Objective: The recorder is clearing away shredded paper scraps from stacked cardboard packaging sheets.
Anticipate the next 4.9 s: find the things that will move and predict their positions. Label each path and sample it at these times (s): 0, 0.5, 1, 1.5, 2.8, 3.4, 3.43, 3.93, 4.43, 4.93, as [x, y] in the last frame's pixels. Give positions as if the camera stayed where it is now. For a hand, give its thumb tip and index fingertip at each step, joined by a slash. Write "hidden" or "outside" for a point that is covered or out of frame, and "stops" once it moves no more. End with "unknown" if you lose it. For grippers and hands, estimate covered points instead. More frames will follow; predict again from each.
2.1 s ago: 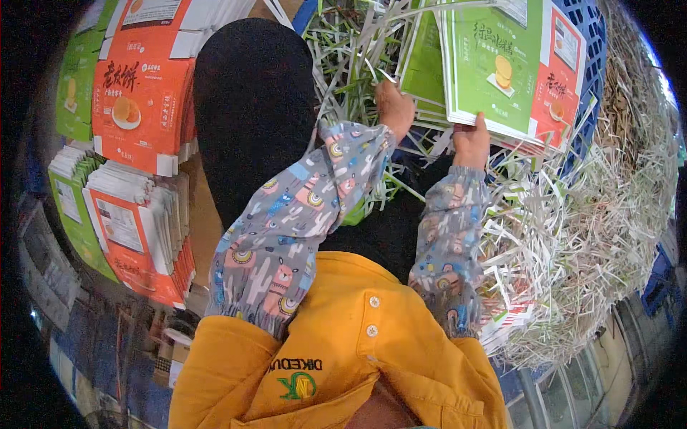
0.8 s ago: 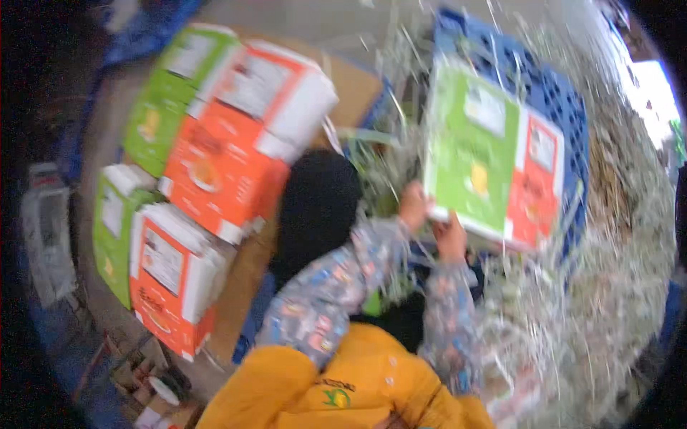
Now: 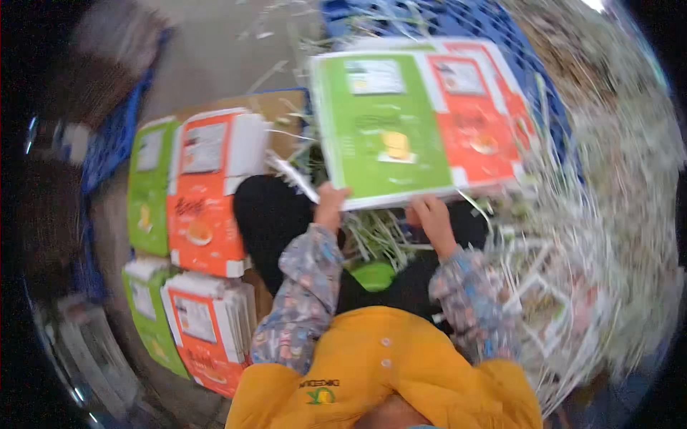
stack of green packaging sheets: [384, 123] [384, 135] [376, 135] [389, 137] [393, 153] [396, 159] [398, 160] [427, 190] [434, 202] [429, 186]
stack of orange packaging sheets: [472, 116] [477, 126] [471, 128] [480, 136] [480, 135] [480, 137] [481, 137] [490, 139] stops
bunch of white-green edge trim strips: hidden [403, 208] [388, 208] [393, 209] [421, 217] [423, 228] [425, 228] [494, 257] [508, 256] [497, 252]
bunch of white-green edge trim strips: hidden [326, 137] [322, 128] [331, 135] [336, 163] [341, 171] [342, 170] [389, 222] [409, 245] [382, 212]
left hand: [355, 189]/[352, 185] [349, 200]/[347, 196] [334, 195]/[332, 194] [341, 189]/[338, 185] [371, 211]/[371, 202] [371, 212]/[374, 206] [372, 211]/[375, 205] [365, 185]/[349, 171] [356, 164]/[347, 167] [349, 198]/[341, 194]
right hand: [416, 199]/[415, 212] [506, 185]/[509, 182] [513, 180]/[518, 172] [519, 189]/[525, 181] [460, 206]/[456, 208] [455, 214]/[453, 214] [454, 216]/[452, 216] [483, 245]/[482, 233] [497, 255]/[490, 250] [480, 239]/[475, 230]

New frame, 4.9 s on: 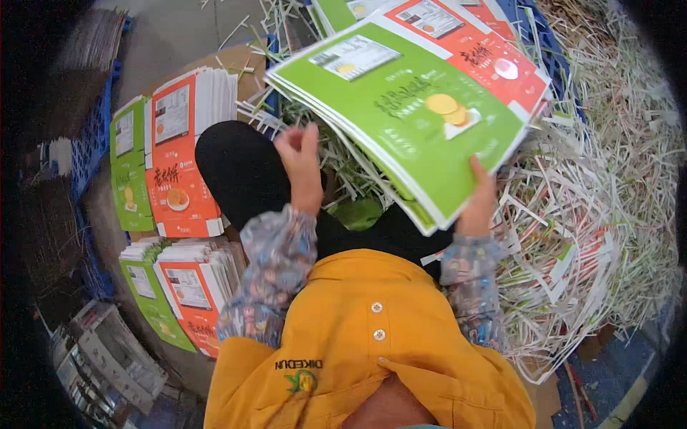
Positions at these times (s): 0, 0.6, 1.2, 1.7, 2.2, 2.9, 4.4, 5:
stack of green packaging sheets: [403, 107] [368, 102] [368, 97] [362, 89] [382, 99] [383, 106] [388, 104] [409, 111]
stack of orange packaging sheets: [470, 51] [456, 61] [460, 60] [462, 62] [475, 82] [474, 83] [476, 82] [482, 80]
bunch of white-green edge trim strips: [488, 175] [428, 162] [424, 163] [463, 182] [498, 184] [484, 216] hidden hidden
bunch of white-green edge trim strips: [354, 139] [313, 123] [305, 119] [300, 106] [318, 110] [325, 125] [316, 138] [309, 110]
left hand: [316, 128]/[308, 127] [363, 146]/[362, 141] [353, 142]/[350, 132] [343, 122]/[348, 116] [362, 138]/[364, 129] [385, 186]/[350, 145] [304, 175]/[299, 175] [267, 95]/[264, 94]
right hand: [467, 160]/[461, 151] [413, 153]/[411, 144] [432, 158]/[418, 160] [470, 181]/[466, 194] [512, 197]/[519, 189] [421, 146]/[421, 137] [434, 144]/[437, 137] [482, 158]/[479, 148]

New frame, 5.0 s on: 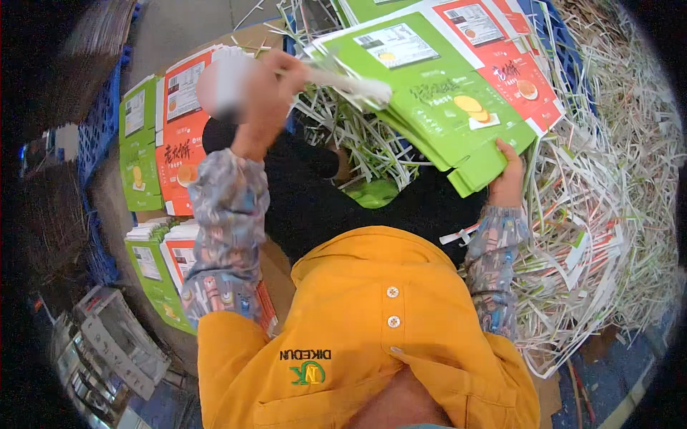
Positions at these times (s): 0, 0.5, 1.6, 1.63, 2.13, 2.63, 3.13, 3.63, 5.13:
stack of green packaging sheets: [429, 91] [441, 99] [446, 107] [446, 108] [453, 108] [449, 122] [454, 110] [441, 106] [391, 89]
stack of orange packaging sheets: [502, 64] [511, 64] [509, 63] [509, 64] [514, 64] [508, 61] [513, 51] [503, 50] [482, 55]
bunch of white-green edge trim strips: [333, 80] [247, 68] hidden hidden hidden hidden hidden hidden hidden
left hand: [290, 64]/[286, 64] [162, 91]/[165, 89] [392, 109]/[395, 106] [393, 109]/[394, 106] [346, 83]/[345, 88] [350, 55]/[346, 60] [360, 41]/[358, 51] [359, 54]/[354, 56] [373, 129]/[377, 123]
right hand: [501, 141]/[498, 132] [515, 145]/[506, 138] [520, 158]/[509, 152] [520, 158]/[509, 153] [529, 164]/[517, 159] [520, 180]/[518, 173] [517, 191]/[509, 183] [505, 170]/[502, 163] [446, 160]/[436, 157]

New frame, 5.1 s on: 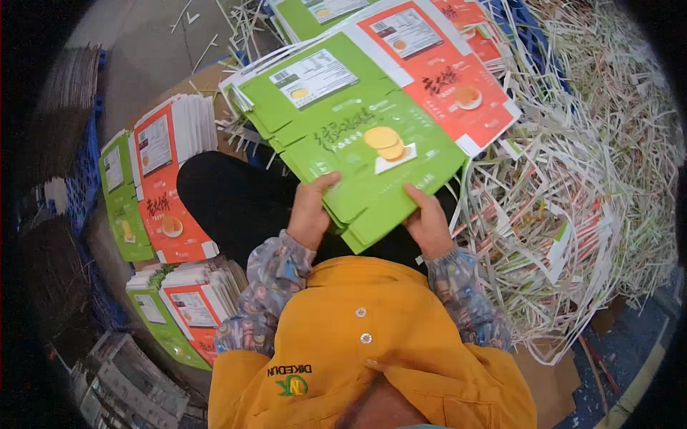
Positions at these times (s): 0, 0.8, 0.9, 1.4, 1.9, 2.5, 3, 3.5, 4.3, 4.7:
stack of green packaging sheets: [349, 129] [345, 135] [348, 134] [347, 136] [350, 118] [321, 143] [330, 126] [179, 165] [375, 78] [362, 11]
stack of orange packaging sheets: [438, 73] [428, 79] [432, 78] [440, 67] [458, 55] [452, 85] [452, 80] [456, 78] [267, 117] [267, 117]
left hand: [337, 173]/[341, 164] [310, 177]/[319, 172] [321, 179]/[327, 173] [332, 185]/[331, 176] [344, 175]/[342, 156] [257, 184]/[266, 173] [246, 165]/[257, 149] [105, 257]/[114, 218] [308, 141]/[314, 124] [277, 109]/[258, 96]
right hand: [413, 192]/[404, 190] [437, 120]/[442, 106] [439, 120]/[443, 106] [503, 121]/[512, 119] [489, 102]/[492, 101] [509, 134]/[516, 132] [385, 95]/[382, 71] [381, 98]/[387, 68] [463, 41]/[449, 24] outside

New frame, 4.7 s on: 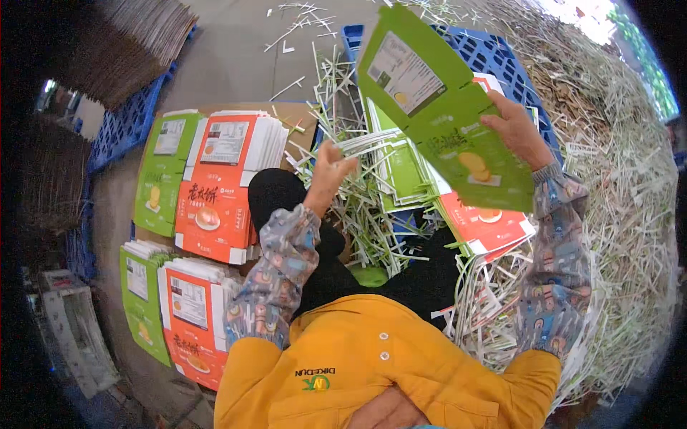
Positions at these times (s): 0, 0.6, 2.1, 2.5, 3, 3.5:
stack of green packaging sheets: [442, 116] [416, 140] [165, 136] [132, 157] [168, 173] [151, 172]
stack of orange packaging sheets: [483, 209] [483, 209] [483, 209] [483, 209] [483, 209] [467, 179]
left hand: [356, 163]/[340, 147] [364, 129]/[341, 105] [153, 213]/[151, 202] [139, 223]/[137, 218] [168, 223]/[167, 220] [160, 208]/[150, 210]
right hand: [485, 120]/[479, 96] [454, 146]/[459, 133] [187, 95]/[187, 90] [255, 136]/[258, 140] [414, 157]/[416, 161] [521, 229]/[522, 230]

